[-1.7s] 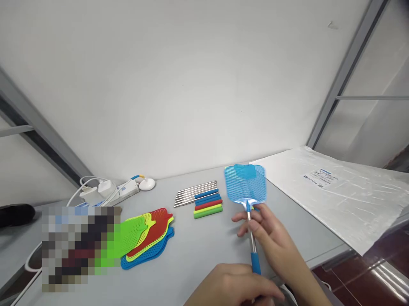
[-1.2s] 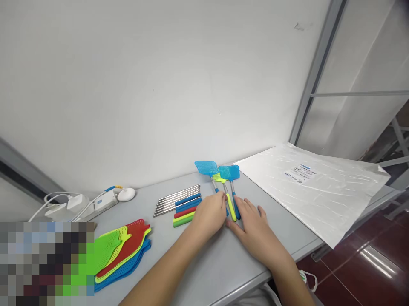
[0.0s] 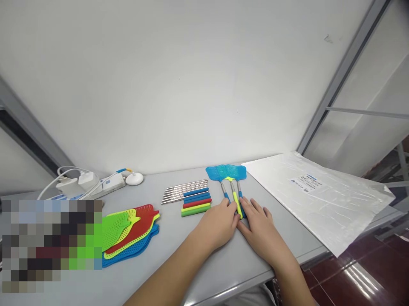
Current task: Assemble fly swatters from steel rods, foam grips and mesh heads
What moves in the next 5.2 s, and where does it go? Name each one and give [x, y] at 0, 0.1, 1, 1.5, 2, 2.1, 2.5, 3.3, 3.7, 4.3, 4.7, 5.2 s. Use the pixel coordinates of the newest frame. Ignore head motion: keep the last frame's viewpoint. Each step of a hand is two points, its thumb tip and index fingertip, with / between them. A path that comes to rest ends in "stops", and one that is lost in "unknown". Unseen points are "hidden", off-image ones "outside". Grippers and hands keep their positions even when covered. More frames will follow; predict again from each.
green foam grip: [196, 211] [196, 211] [196, 211] [196, 211] [196, 211] [196, 211] [196, 211] [196, 211] [196, 224] [204, 237] stops
telescopic steel rod: hidden hidden hidden hidden hidden hidden hidden [178, 187] [193, 165] [243, 195] [257, 210] [254, 216]
left hand: [238, 215]/[238, 214] [239, 215]/[239, 213] [241, 215]/[240, 203] [242, 215]/[238, 204] [240, 212]/[238, 203] [238, 209]/[236, 202] [188, 225]/[187, 225] [188, 231]/[185, 225] [188, 230]/[193, 219] [211, 235]/[214, 231] [208, 238]/[214, 229] [206, 240]/[213, 230]
right hand: [239, 218]/[239, 200] [239, 218]/[239, 200] [239, 218]/[239, 199] [239, 218]/[240, 200] [236, 219]/[239, 199] [234, 220]/[238, 199] [225, 225]/[225, 208] [180, 188]/[181, 184] [191, 171]/[194, 165] [243, 194]/[244, 193] [253, 210]/[257, 206] [253, 216]/[255, 213]

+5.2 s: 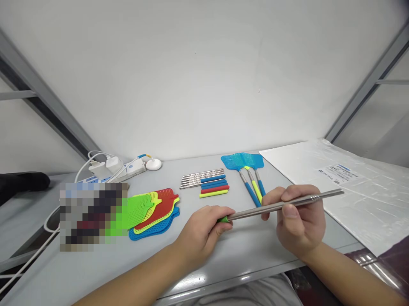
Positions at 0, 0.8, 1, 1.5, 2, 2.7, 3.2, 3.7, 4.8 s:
green foam grip: [222, 220] [219, 214] [229, 216] [223, 215] hidden hidden hidden [223, 209] [222, 216]
telescopic steel rod: [286, 205] [256, 201] [259, 195] [232, 190] [234, 190] [222, 185] [219, 189] [215, 184] [194, 217]
green mesh swatter head: [133, 212] [133, 212] [133, 212] [133, 212] [133, 212] [133, 212] [133, 212] [133, 212] [148, 225]
left hand: [227, 224]/[235, 215] [225, 223]/[228, 204] [221, 211]/[225, 199] [213, 210]/[223, 191] [233, 193]/[235, 202] [222, 188]/[225, 203] [222, 192]/[233, 204] [202, 185]/[216, 183] [170, 217]/[168, 202]
right hand: [284, 205]/[288, 201] [253, 205]/[249, 202] [252, 197]/[249, 199] [225, 202]/[225, 210] [224, 217]/[216, 219] [217, 224]/[221, 230] [219, 223]/[220, 227] [217, 216]/[224, 225] [220, 221]/[223, 224]

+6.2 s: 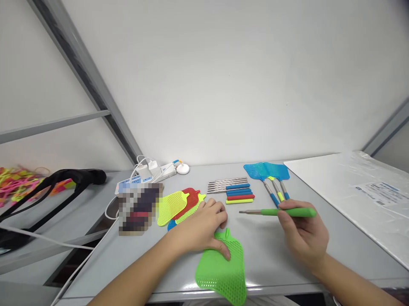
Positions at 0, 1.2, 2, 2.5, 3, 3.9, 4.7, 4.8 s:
green foam grip: [289, 212] [293, 191] [310, 223] [312, 245] [310, 245] [276, 221] [268, 215] [266, 214]
telescopic steel rod: [252, 212] [261, 206] [257, 206] [253, 213] [251, 215] [236, 201] [239, 190] [240, 192]
green mesh swatter head: [222, 265] [235, 237] [217, 193] [215, 187] [215, 189] [202, 181] [204, 153] [204, 160]
left hand: [235, 260]/[222, 231] [238, 221]/[235, 223] [219, 205]/[231, 202] [217, 202]/[226, 201] [219, 202]/[228, 201] [209, 191]/[218, 192] [210, 162]/[225, 161] [212, 165]/[226, 165]
right hand: [278, 212]/[280, 208] [297, 183]/[291, 190] [309, 222]/[307, 219] [304, 236]/[299, 239] [304, 249]/[299, 245] [268, 225]/[264, 218] [266, 218]/[260, 205] [267, 217]/[257, 202]

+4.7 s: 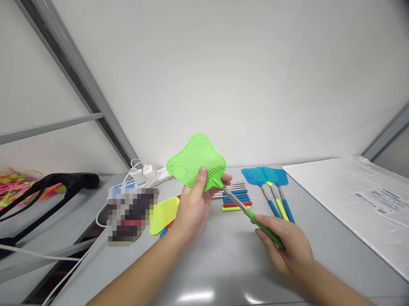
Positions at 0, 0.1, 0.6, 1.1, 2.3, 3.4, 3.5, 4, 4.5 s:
green foam grip: [265, 229] [263, 227] [256, 226] [253, 221] [309, 218] [378, 226] [383, 222] [337, 199] [334, 198]
telescopic steel rod: [235, 200] [236, 202] [237, 209] [240, 211] [221, 197] [257, 207] [260, 213] [225, 227] [231, 215]
green mesh swatter head: [197, 163] [197, 170] [200, 178] [200, 186] [106, 173] [127, 188] [126, 209] [64, 266] [65, 250]
left hand: [204, 171]/[220, 170] [206, 175]/[221, 174] [217, 190]/[229, 191] [231, 202]/[241, 203] [128, 171]/[142, 176] [209, 198]/[224, 210] [217, 203]/[226, 226] [232, 213]/[231, 242] [226, 205]/[222, 228]
right hand: [263, 231]/[256, 218] [264, 230]/[253, 214] [254, 225]/[247, 234] [248, 221]/[254, 232] [304, 225]/[312, 230] [282, 215]/[293, 217] [272, 217]/[286, 221] [235, 225]/[248, 227] [259, 214]/[272, 215]

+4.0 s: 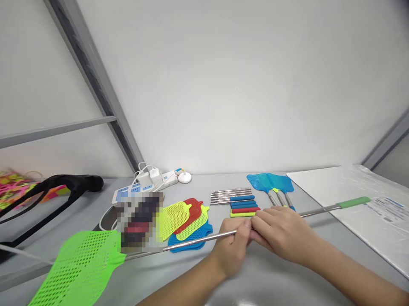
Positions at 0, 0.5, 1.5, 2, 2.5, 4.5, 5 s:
green foam grip: [354, 202] [349, 202] [354, 208] [342, 210] [304, 207] [296, 232] [303, 228]
telescopic steel rod: [240, 231] [244, 219] [212, 211] [192, 198] [187, 189] [222, 206] [226, 204]
green mesh swatter head: [82, 268] [83, 251] [72, 203] [73, 178] [82, 161] [134, 179] [138, 181]
left hand: [247, 217]/[247, 246] [240, 208]/[236, 232] [236, 196]/[231, 222] [224, 188]/[216, 210] [212, 181]/[207, 203] [213, 188]/[216, 209] [186, 179]/[196, 200]
right hand: [250, 229]/[262, 232] [272, 218]/[284, 220] [252, 213]/[264, 216] [278, 208]/[290, 214] [298, 209]/[307, 214] [289, 233]/[300, 239] [291, 229]/[298, 232]

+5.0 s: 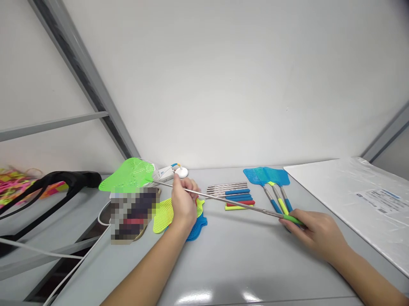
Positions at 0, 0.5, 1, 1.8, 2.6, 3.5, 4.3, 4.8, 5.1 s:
green foam grip: [294, 220] [295, 220] [255, 233] [254, 248] [284, 204] [281, 202] [283, 202] [286, 210] [286, 210]
telescopic steel rod: [219, 198] [222, 199] [236, 222] [232, 222] [276, 189] [274, 190] [274, 189] stops
green mesh swatter head: [129, 176] [134, 180] [192, 200] [198, 187] [259, 173] [260, 173] [261, 173] stops
left hand: [178, 174]/[189, 194] [146, 173]/[159, 180] [208, 196]/[232, 211] [213, 190]/[231, 209] [261, 229]/[253, 249] [261, 231]/[251, 248] [260, 232]/[249, 247] [241, 214]/[245, 219] [233, 205]/[240, 203]
right hand: [282, 221]/[289, 224] [284, 221]/[294, 227] [244, 231]/[257, 245] [239, 224]/[245, 251] [288, 201]/[284, 192] [282, 202]/[281, 199] [282, 199]/[284, 200] unknown

